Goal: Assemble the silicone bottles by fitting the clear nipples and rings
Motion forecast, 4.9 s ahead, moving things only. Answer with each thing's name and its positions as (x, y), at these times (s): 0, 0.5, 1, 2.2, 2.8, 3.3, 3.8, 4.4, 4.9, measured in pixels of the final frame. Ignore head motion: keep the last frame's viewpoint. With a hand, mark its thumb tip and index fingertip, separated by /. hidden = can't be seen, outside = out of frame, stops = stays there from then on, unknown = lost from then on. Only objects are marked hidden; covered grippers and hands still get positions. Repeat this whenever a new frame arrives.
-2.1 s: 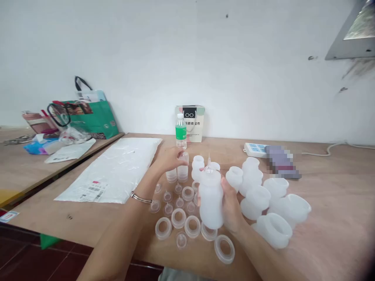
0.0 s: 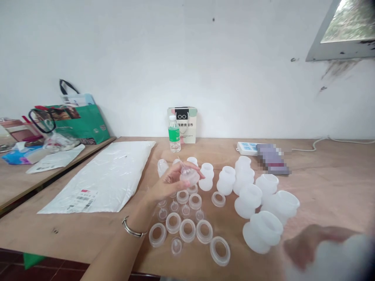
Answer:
clear screw ring: (189, 178) (200, 209) (199, 197) (200, 196) (194, 204) (192, 205) (197, 201) (207, 217) (231, 209)
clear silicone nipple: (187, 171) (201, 201) (199, 190) (197, 189) (177, 182) (146, 179) (134, 207) hidden hidden
white silicone bottle: (192, 163) (192, 163) (192, 163) (192, 163) (192, 163) (192, 163) (192, 163) (192, 163) (193, 172)
left hand: (189, 182)/(196, 170) (201, 225)/(216, 208) (201, 210)/(211, 192) (201, 190)/(205, 185) (174, 173)/(183, 170) (154, 171)/(158, 163) (139, 202)/(139, 201) (167, 204)/(171, 192) (193, 168)/(194, 162)

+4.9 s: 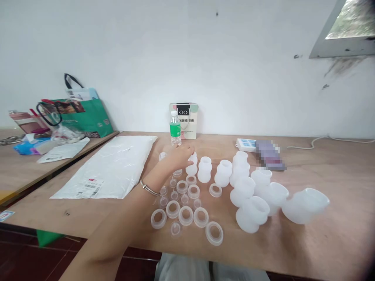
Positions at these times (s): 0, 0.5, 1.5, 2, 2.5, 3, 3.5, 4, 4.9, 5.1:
white silicone bottle: (305, 206) (305, 206) (305, 206) (279, 200) (262, 196) (244, 186) (232, 176) (230, 176) stops
clear screw ring: (224, 193) (247, 186) (204, 197) stops
white silicone bottle: (192, 164) (191, 154) (186, 147) (186, 147) (186, 147) (186, 147) (187, 149) stops
white silicone bottle: (204, 169) (204, 169) (201, 160) (201, 157) (201, 157) (201, 157) (198, 153) (196, 151) (196, 155) (196, 155)
white silicone bottle: (223, 173) (223, 173) (223, 173) (222, 169) (220, 166) (216, 162) (209, 157) (206, 155) (206, 160) (206, 160)
white silicone bottle: (240, 158) (240, 158) (240, 158) (240, 158) (239, 156) (231, 153) stops
white silicone bottle: (240, 172) (240, 172) (240, 172) (237, 167) (235, 168) (229, 163) (222, 156) stops
white silicone bottle: (243, 191) (243, 191) (243, 191) (240, 186) (231, 176) (224, 169) (218, 163) stops
white silicone bottle: (261, 178) (261, 178) (261, 178) (261, 178) (252, 168) (244, 159) stops
white silicone bottle: (274, 196) (274, 196) (274, 196) (269, 188) (265, 181) (244, 172) (233, 164) stops
white silicone bottle: (253, 214) (253, 214) (253, 214) (248, 209) (241, 198) (228, 190) (217, 180) (214, 178) (211, 176) (211, 176)
clear screw ring: (214, 233) (214, 233) (214, 233) (214, 233) (214, 233) (214, 233) (214, 233) (214, 233) (217, 227) (227, 212)
left hand: (192, 160)/(193, 155) (192, 151)/(193, 140) (202, 160)/(204, 151) (258, 216)/(252, 167) (253, 215)/(247, 173) unknown

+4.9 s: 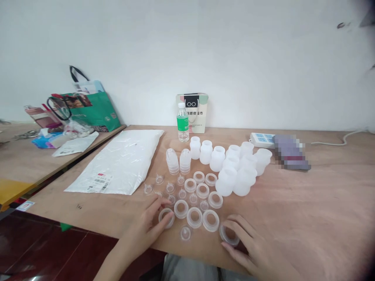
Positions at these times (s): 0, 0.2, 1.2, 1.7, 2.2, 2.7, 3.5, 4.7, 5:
clear screw ring: (230, 233) (241, 217) (239, 215) stops
clear screw ring: (210, 220) (210, 220) (221, 198) (226, 169) (210, 184) (212, 184) (208, 186) (206, 195) (202, 196)
clear silicone nipple: (186, 233) (186, 233) (187, 226) (203, 168) (203, 188) (209, 188) (205, 186) (206, 194) (202, 195)
left hand: (170, 213)/(171, 206) (174, 220)/(174, 212) (185, 234)/(187, 229) (211, 178)/(207, 161) (208, 196)/(211, 183) (212, 194)/(211, 180) (208, 189)/(213, 178) (219, 218)/(215, 189) (216, 207)/(203, 190)
right hand: (230, 240)/(224, 233) (240, 221)/(236, 214) (221, 207)/(217, 185) (235, 173)/(223, 159) (216, 188)/(208, 173) (218, 187)/(216, 177) (218, 184)/(210, 184) (213, 196)/(212, 199) (211, 195)/(210, 200)

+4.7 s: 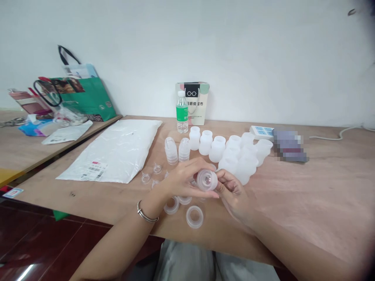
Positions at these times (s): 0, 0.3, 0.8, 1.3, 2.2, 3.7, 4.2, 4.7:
white silicone bottle: (227, 166) (227, 166) (227, 166) (227, 166) (218, 173) (217, 182) (218, 178) (217, 179)
clear screw ring: (207, 180) (203, 182) (203, 184) (210, 154) (204, 145) (197, 163) (200, 158) (202, 157)
clear silicone nipple: (207, 180) (204, 180) (204, 183) (207, 153) (201, 141) (192, 155) (195, 151) (197, 149)
left hand: (220, 203)/(216, 175) (216, 193)/(204, 176) (215, 199)/(209, 179) (220, 161)/(216, 145) (212, 159)/(201, 134) (190, 181)/(201, 154) (196, 181)/(200, 144) (196, 164)/(198, 142)
right hand: (213, 182)/(212, 186) (211, 182)/(210, 187) (209, 182)/(208, 187) (265, 182)/(267, 174) (217, 184)/(232, 161) (226, 177)/(210, 176) (227, 174)/(210, 173) (226, 172)/(209, 172)

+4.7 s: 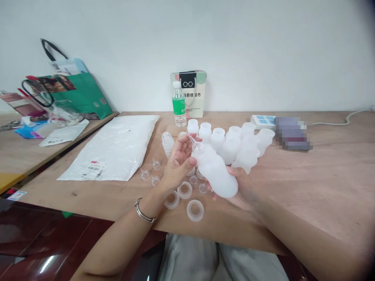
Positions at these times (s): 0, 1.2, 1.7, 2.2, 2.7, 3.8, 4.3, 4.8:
clear dome cap: (167, 139) (167, 139) (167, 139) (166, 128) (200, 146) (161, 119) (178, 121) (179, 121)
white silicone bottle: (217, 173) (225, 167) (228, 164) (219, 171) (223, 174) (199, 136) (180, 132) (180, 131)
clear screw ring: (199, 151) (214, 147) (221, 143) (206, 152) (208, 154) (175, 126) hidden hidden
clear silicone nipple: (194, 144) (209, 136) (217, 130) (202, 143) (200, 146) (163, 119) hidden hidden
left hand: (192, 159)/(195, 136) (192, 150)/(197, 139) (169, 134)/(165, 124) (160, 130)/(151, 115) (220, 175)/(198, 134) (191, 140)/(151, 107) (183, 127)/(175, 106) (177, 120)/(169, 107)
right hand: (225, 166)/(207, 166) (235, 161)/(213, 166) (234, 156)/(220, 160) (225, 162)/(209, 163) (228, 166)/(213, 166) (231, 174)/(226, 149) (228, 167)/(222, 158) (212, 171)/(208, 167)

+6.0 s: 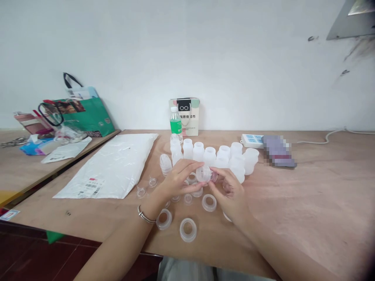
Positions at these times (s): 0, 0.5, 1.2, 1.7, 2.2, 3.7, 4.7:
clear screw ring: (203, 174) (204, 175) (201, 172) (201, 179) (195, 188) (199, 197) (194, 187)
clear silicone nipple: (212, 176) (206, 175) (200, 174) (202, 178) (194, 184) (195, 191) (192, 184)
left hand: (204, 184)/(206, 165) (203, 187)/(207, 166) (198, 179)/(203, 167) (199, 179)/(202, 169) (193, 183)/(193, 180) (193, 188)/(188, 189) (191, 186)/(195, 176)
right hand: (210, 180)/(209, 168) (207, 185)/(211, 173) (205, 185)/(202, 170) (201, 187)/(200, 168) (194, 191)/(195, 177) (195, 198)/(195, 184) (210, 193)/(228, 174)

